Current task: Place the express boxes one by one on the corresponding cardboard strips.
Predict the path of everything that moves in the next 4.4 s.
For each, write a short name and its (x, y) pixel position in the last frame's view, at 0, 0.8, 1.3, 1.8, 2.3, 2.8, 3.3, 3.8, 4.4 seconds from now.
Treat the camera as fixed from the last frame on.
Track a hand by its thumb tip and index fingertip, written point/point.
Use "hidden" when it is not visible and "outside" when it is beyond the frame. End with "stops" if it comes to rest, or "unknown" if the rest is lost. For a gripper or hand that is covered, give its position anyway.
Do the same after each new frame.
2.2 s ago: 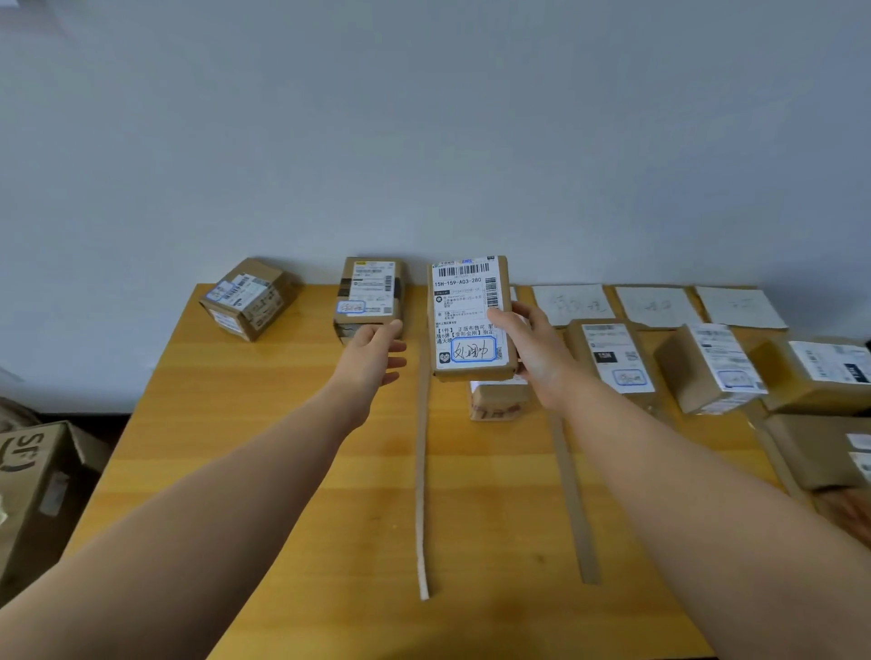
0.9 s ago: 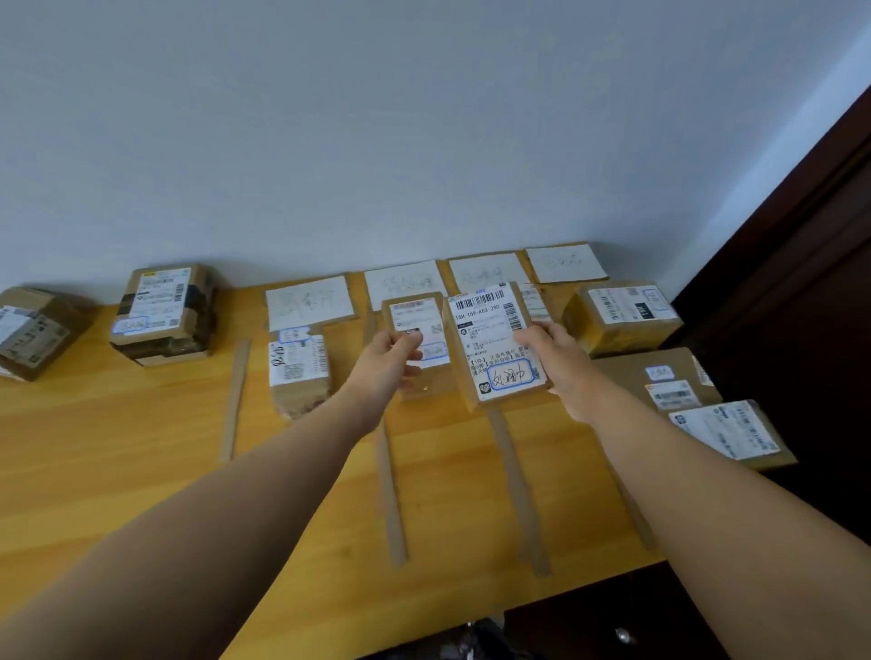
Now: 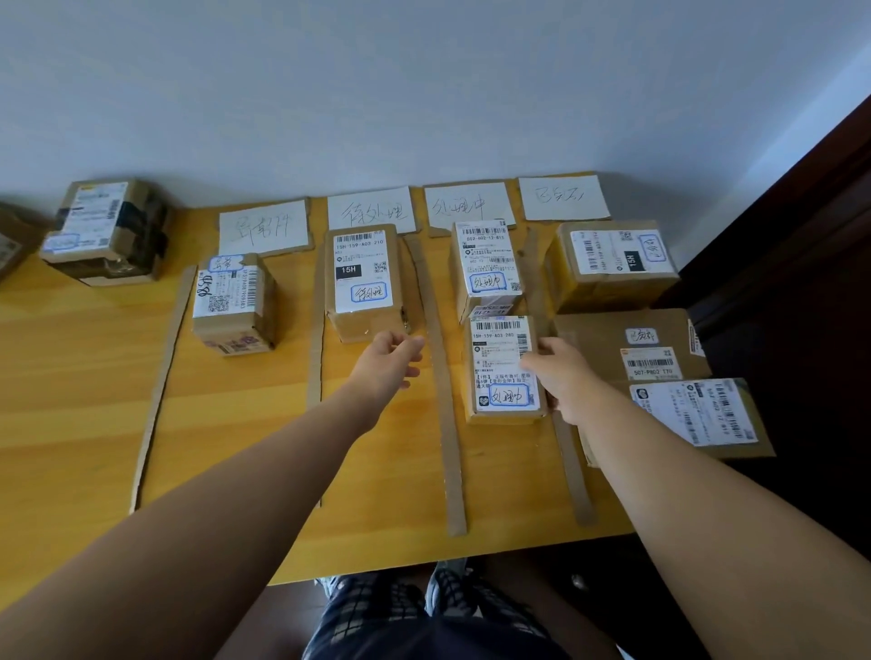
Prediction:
cardboard box with black tape and yellow-marked label: (106, 231) (106, 231) (106, 231) (106, 231) (106, 231) (106, 231) (107, 234) (60, 218) (142, 248)
left hand: (418, 334)/(416, 343) (418, 319)/(416, 327) (321, 301)/(317, 306) (104, 311)/(108, 314) outside (21, 259)/(40, 265) (28, 251)/(49, 247) outside outside/(4, 269)
right hand: (520, 364)/(523, 348) (530, 335)/(535, 346) (453, 275)/(441, 282) (225, 263)/(212, 270) (90, 272)/(73, 274) (87, 232)/(153, 239) (90, 231)/(144, 245) (6, 239)/(61, 219) (42, 246)/(118, 241)

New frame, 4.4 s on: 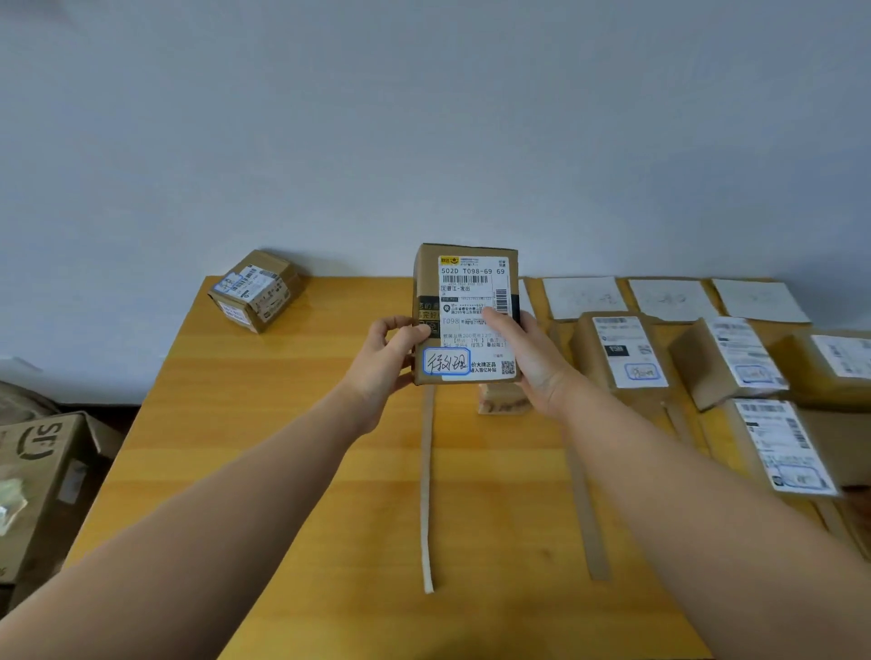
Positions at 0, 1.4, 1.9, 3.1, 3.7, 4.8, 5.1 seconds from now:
cardboard box with black tape and yellow-marked label: (467, 313) (629, 468) (622, 452) (664, 453) stops
small cardboard box with barcode label: (256, 290) (256, 290) (256, 290) (256, 290) (256, 290) (302, 302) (363, 296)
left hand: (424, 328)/(419, 324) (616, 451)/(602, 454) (598, 437)/(580, 438) (341, 336)/(342, 329) (236, 310)/(222, 296) (280, 332)/(274, 270) (331, 311)/(301, 233)
right hand: (474, 311)/(481, 308) (681, 470)/(686, 464) (677, 448)/(684, 443) (421, 339)/(422, 321) (306, 309)/(306, 305) (315, 274)/(340, 283) (371, 274)/(400, 269)

